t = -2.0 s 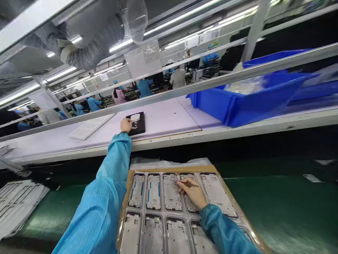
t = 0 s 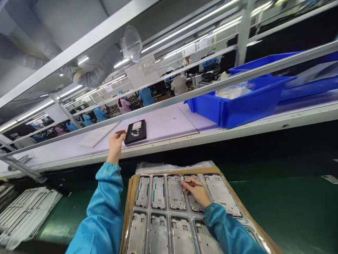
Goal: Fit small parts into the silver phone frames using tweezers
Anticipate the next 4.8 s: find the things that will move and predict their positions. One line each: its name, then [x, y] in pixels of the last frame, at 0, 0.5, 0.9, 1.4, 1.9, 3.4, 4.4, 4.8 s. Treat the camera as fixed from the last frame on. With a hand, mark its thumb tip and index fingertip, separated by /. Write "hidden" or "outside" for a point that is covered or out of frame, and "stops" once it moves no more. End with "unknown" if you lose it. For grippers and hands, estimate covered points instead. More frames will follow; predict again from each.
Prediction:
metal tweezers: [191, 183] [194, 212] [201, 217] [226, 196] [215, 194] [183, 178] stops
left hand: [128, 131]/[129, 132] [155, 191]/[154, 190] [164, 196]/[163, 193] [179, 185]/[174, 174] [172, 193]/[165, 176] [170, 187]/[168, 180] [170, 188]/[171, 180] [170, 188]/[171, 180]
right hand: [183, 180]/[187, 184] [180, 215]/[179, 204] [184, 215]/[183, 208] [203, 189]/[206, 191] [203, 188]/[205, 193] [174, 178]/[179, 182] stops

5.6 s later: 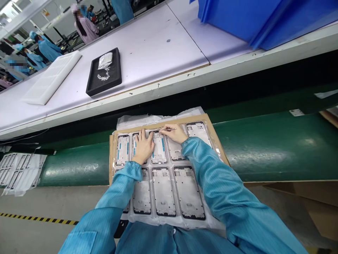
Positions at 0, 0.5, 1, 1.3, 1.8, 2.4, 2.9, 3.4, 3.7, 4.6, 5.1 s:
metal tweezers: [166, 130] [166, 129] [166, 129] [166, 130] [166, 130] [167, 130] [196, 116] [191, 137] [183, 140] [168, 146] [168, 145]
left hand: [151, 141]/[153, 132] [151, 141]/[152, 132] [151, 141]/[152, 132] [151, 141]/[153, 133] [152, 142]/[153, 135] [153, 142]/[154, 133] [154, 142]/[154, 133] [153, 141]/[153, 132] [153, 143]/[153, 134] [99, 77]/[102, 78] [116, 68]/[110, 69]
right hand: [159, 131]/[161, 133] [159, 131]/[161, 133] [159, 131]/[162, 133] [160, 132]/[161, 133] [158, 131]/[161, 133] [158, 132]/[161, 133] [188, 116]/[188, 121] [181, 141]/[185, 146] [174, 144]/[180, 150] [173, 147]/[171, 148] [173, 148]/[171, 148]

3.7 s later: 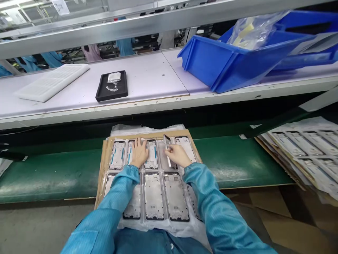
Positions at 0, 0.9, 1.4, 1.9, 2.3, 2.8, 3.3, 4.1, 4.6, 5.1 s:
metal tweezers: [170, 147] [157, 153] [158, 152] [157, 151] [163, 150] outside hidden hidden outside [205, 141]
left hand: [145, 149]/[145, 142] [110, 88]/[112, 89] [126, 85]/[120, 84] [127, 62]/[122, 56] [129, 104]/[121, 97] [116, 236]/outside unknown
right hand: [163, 151]/[168, 156] [161, 154]/[160, 155] [162, 154]/[160, 154] [161, 154]/[160, 154] [167, 150]/[161, 147] outside unknown

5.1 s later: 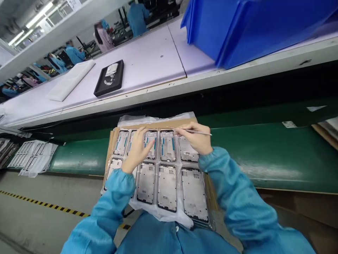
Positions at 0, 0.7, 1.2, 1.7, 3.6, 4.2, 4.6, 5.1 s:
metal tweezers: [194, 132] [176, 128] [176, 129] [181, 126] outside [123, 225] [253, 251] outside
left hand: [154, 142]/[151, 130] [163, 139]/[162, 131] [163, 139]/[164, 131] [164, 139]/[164, 131] [107, 72]/[111, 74] [97, 176]/[109, 176] [176, 188]/[175, 186] [250, 188]/[232, 186]
right hand: [174, 131]/[178, 135] [167, 129]/[171, 133] [168, 129]/[172, 133] [170, 125]/[174, 129] [179, 246]/[184, 246] [124, 203]/[110, 210] [203, 215]/[206, 228] [278, 217]/[322, 232]

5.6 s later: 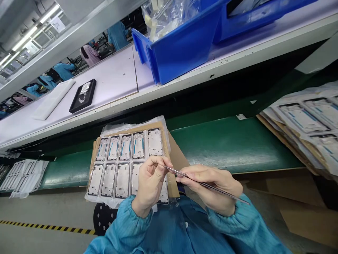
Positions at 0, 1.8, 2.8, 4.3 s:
metal tweezers: [206, 185] [220, 191] [166, 131] [166, 132]
left hand: [167, 163]/[165, 168] [160, 147]/[152, 134] [152, 139]/[151, 133] [153, 141]/[153, 134]
right hand: [182, 180]/[186, 180] [196, 182]/[200, 188] [157, 132]/[161, 135] [158, 133]/[161, 136]

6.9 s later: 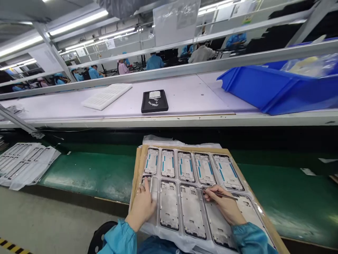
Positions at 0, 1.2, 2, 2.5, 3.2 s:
metal tweezers: [219, 194] [224, 193] [225, 194] [226, 192] [138, 210]
silver phone frame: [146, 186] [149, 195] stops
left hand: [147, 201]/[144, 180] [157, 101]/[156, 100] [162, 102]/[161, 99] [146, 125]/[146, 126] [110, 200]/[114, 201]
right hand: [206, 191]/[207, 193] [212, 188]/[214, 193] [212, 189]/[212, 193] [208, 185]/[211, 189] [128, 211]/[120, 209]

